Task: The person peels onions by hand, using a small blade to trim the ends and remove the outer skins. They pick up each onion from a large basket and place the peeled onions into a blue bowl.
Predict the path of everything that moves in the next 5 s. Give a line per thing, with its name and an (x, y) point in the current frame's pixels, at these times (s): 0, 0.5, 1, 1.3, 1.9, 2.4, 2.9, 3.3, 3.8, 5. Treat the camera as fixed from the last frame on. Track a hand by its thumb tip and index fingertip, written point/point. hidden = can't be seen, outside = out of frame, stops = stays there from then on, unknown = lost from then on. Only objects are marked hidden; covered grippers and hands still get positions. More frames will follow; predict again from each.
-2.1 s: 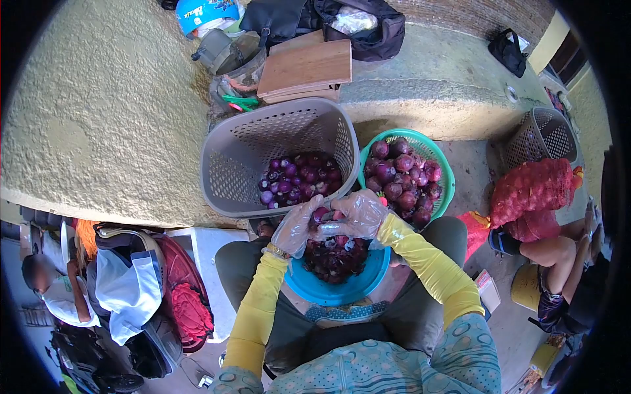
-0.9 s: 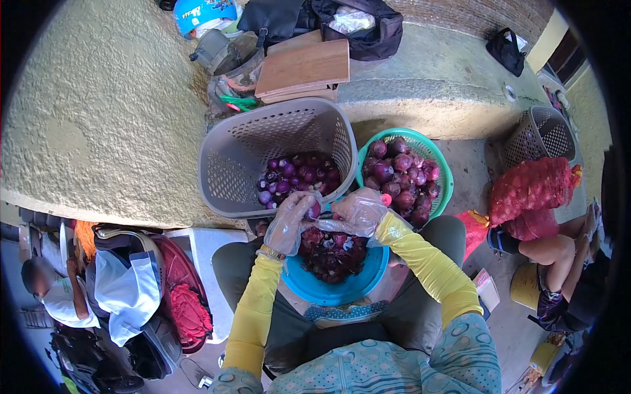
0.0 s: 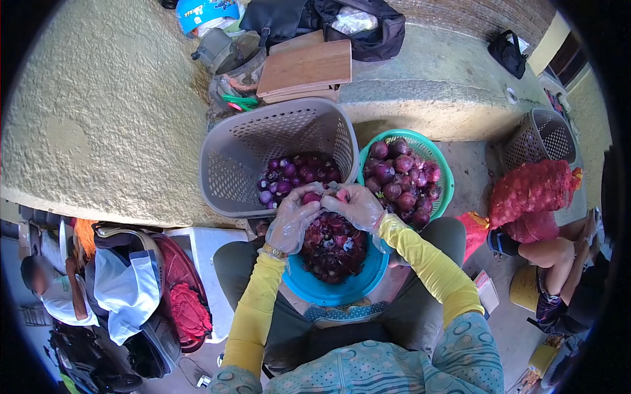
small purple onion: (312, 200) (316, 206) (314, 198) (314, 200) (311, 199) (293, 190) (304, 201) (315, 208) (315, 212) (316, 214)
knife with a pink-red handle: (343, 196) (340, 200) (349, 190) (345, 194) (356, 186) (341, 214) (341, 197) (342, 202) (339, 209) (341, 213)
left hand: (314, 202)/(316, 187) (321, 214)/(319, 198) (313, 201)/(309, 185) (313, 198)/(312, 184) (317, 208)/(315, 188) (280, 183)/(292, 175) (286, 184)/(313, 196) (305, 187)/(328, 198) (307, 188)/(327, 205) (309, 190)/(335, 208)
right hand: (323, 202)/(333, 207) (327, 203)/(333, 209) (333, 190)/(331, 198) (330, 192)/(337, 201) (338, 179)/(335, 182) (324, 231)/(340, 229) (324, 212)/(334, 197) (323, 219)/(340, 202) (322, 222)/(336, 208) (324, 228)/(335, 211)

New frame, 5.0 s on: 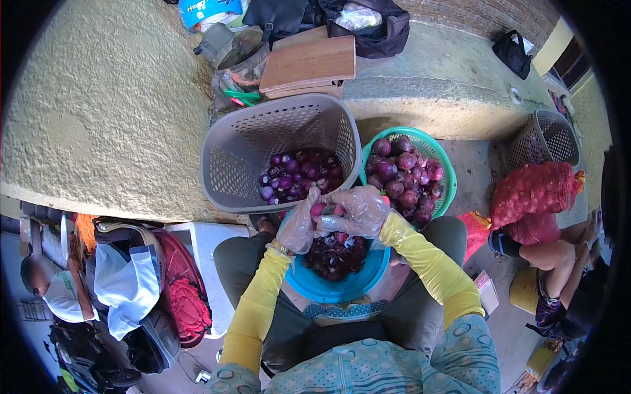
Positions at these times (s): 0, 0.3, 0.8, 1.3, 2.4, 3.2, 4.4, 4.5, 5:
small purple onion: (317, 211) (313, 200) (318, 191) (322, 199) (323, 197) (320, 200) (322, 199) stops
knife with a pink-red handle: (342, 210) (344, 206) (344, 190) (348, 198) (348, 199) (349, 199) (348, 202) (347, 203) (349, 198)
left hand: (311, 186)/(337, 205) (300, 182)/(321, 200) (310, 187)/(317, 180) (320, 208)/(320, 186) (316, 200)/(326, 183) (314, 195)/(324, 182) (317, 197)/(326, 185) (317, 198)/(326, 184) (311, 194)/(325, 179)
right hand: (325, 225)/(337, 208) (324, 220)/(338, 207) (329, 201)/(336, 194) (330, 217)/(342, 198) (330, 216)/(337, 198) (331, 217)/(345, 198) (330, 216)/(347, 202) (330, 217)/(348, 203) (329, 216)/(346, 198)

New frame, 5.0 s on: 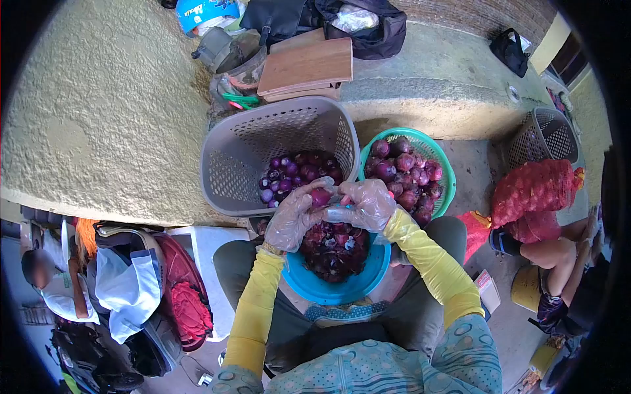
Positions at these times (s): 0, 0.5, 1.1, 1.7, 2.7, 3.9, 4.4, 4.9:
left hand: (310, 196)/(323, 181) (311, 201)/(323, 188) (315, 203)/(327, 194) (316, 201)/(328, 191) (306, 192)/(322, 180) (289, 180)/(305, 180) (289, 186)/(304, 182) (284, 185)/(299, 181)
right hand: (328, 218)/(345, 200) (328, 218)/(344, 200) (329, 215)/(344, 202) (329, 218)/(343, 210) (330, 238)/(340, 218) (373, 200)/(348, 213) (363, 225)/(367, 221) (384, 179)/(390, 159)

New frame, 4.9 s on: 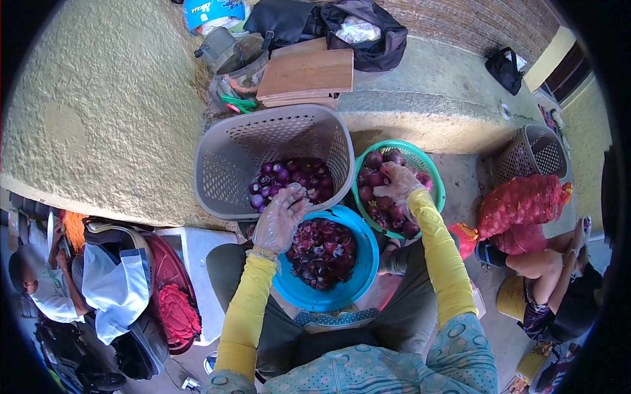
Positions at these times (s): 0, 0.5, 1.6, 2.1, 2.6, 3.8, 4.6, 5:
large dark red onion: (377, 179) (380, 174) (289, 201) (278, 204) (281, 204) (298, 195) (316, 202) (316, 204)
knife with a pink-red handle: hidden hidden (354, 238) (342, 236) (335, 222) (346, 210) (350, 215) (343, 215)
left hand: (280, 191)/(295, 188) (285, 192)/(298, 186) (274, 191)/(296, 184) (263, 191)/(291, 188) (260, 191)/(290, 186) (292, 193)/(297, 177) (321, 215)/(315, 182) (320, 220)/(317, 186)
right hand: (377, 190)/(383, 170) (372, 188)/(383, 165) (355, 220)/(345, 217) (339, 235)/(331, 226) (341, 230)/(331, 220) (349, 221)/(341, 210) (354, 233)/(356, 215) (347, 229)/(348, 209)

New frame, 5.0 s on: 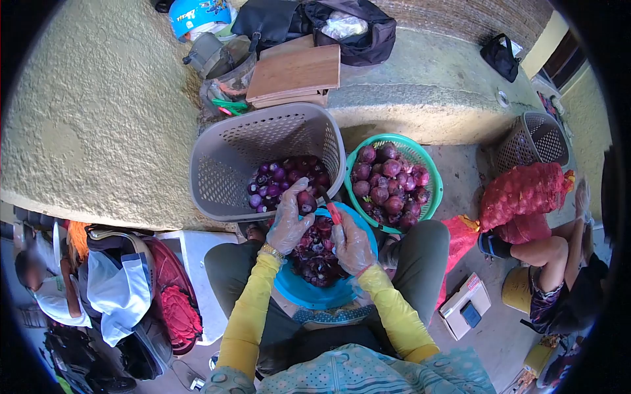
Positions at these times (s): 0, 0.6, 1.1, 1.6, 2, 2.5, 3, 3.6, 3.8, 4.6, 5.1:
knife with a pink-red handle: (333, 212) (329, 216) (330, 215) (335, 210) (331, 211) (328, 212) (323, 209) (323, 213) stops
left hand: (311, 218)/(306, 184) (314, 212)/(298, 186) (314, 210)/(305, 186) (310, 203)/(302, 185) (310, 201)/(301, 185) (312, 199)/(302, 185) (312, 199)/(303, 186) (312, 200)/(305, 186) (311, 199)/(304, 186) (313, 202)/(303, 184) (306, 198)/(301, 183)
right hand: (337, 226)/(338, 206) (334, 230)/(333, 212) (335, 230)/(335, 211) (338, 226)/(341, 205) (335, 229)/(338, 206) (331, 232)/(338, 207) (325, 225)/(333, 208) (325, 230)/(332, 218) (323, 229)/(332, 214) (325, 233)/(333, 214) (322, 235)/(331, 215)

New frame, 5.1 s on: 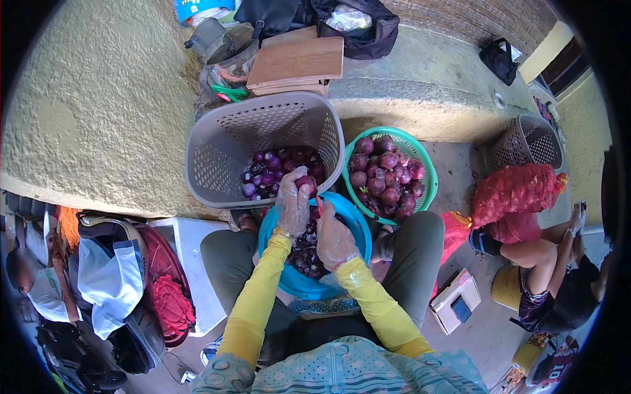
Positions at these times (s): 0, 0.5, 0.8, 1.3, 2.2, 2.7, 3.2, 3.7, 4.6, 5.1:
knife with a pink-red handle: (319, 202) (319, 204) (315, 202) (315, 208) (313, 212) (312, 214) (314, 211) (312, 213) (318, 214) (313, 215)
left hand: (307, 185)/(302, 170) (312, 189)/(302, 171) (307, 187)/(295, 171) (307, 189)/(305, 175) (305, 187)/(302, 176) (301, 186)/(299, 177) (312, 199)/(301, 174) (308, 195)/(299, 178) (308, 211)/(306, 176) (308, 202)/(296, 177)
right hand: (321, 223)/(330, 203) (320, 222)/(329, 203) (315, 230)/(326, 204) (315, 238)/(327, 210) (308, 241)/(320, 212) (310, 235)/(322, 213) (311, 231)/(323, 209) (310, 232)/(322, 211) (320, 229)/(327, 211) (311, 240)/(325, 213)

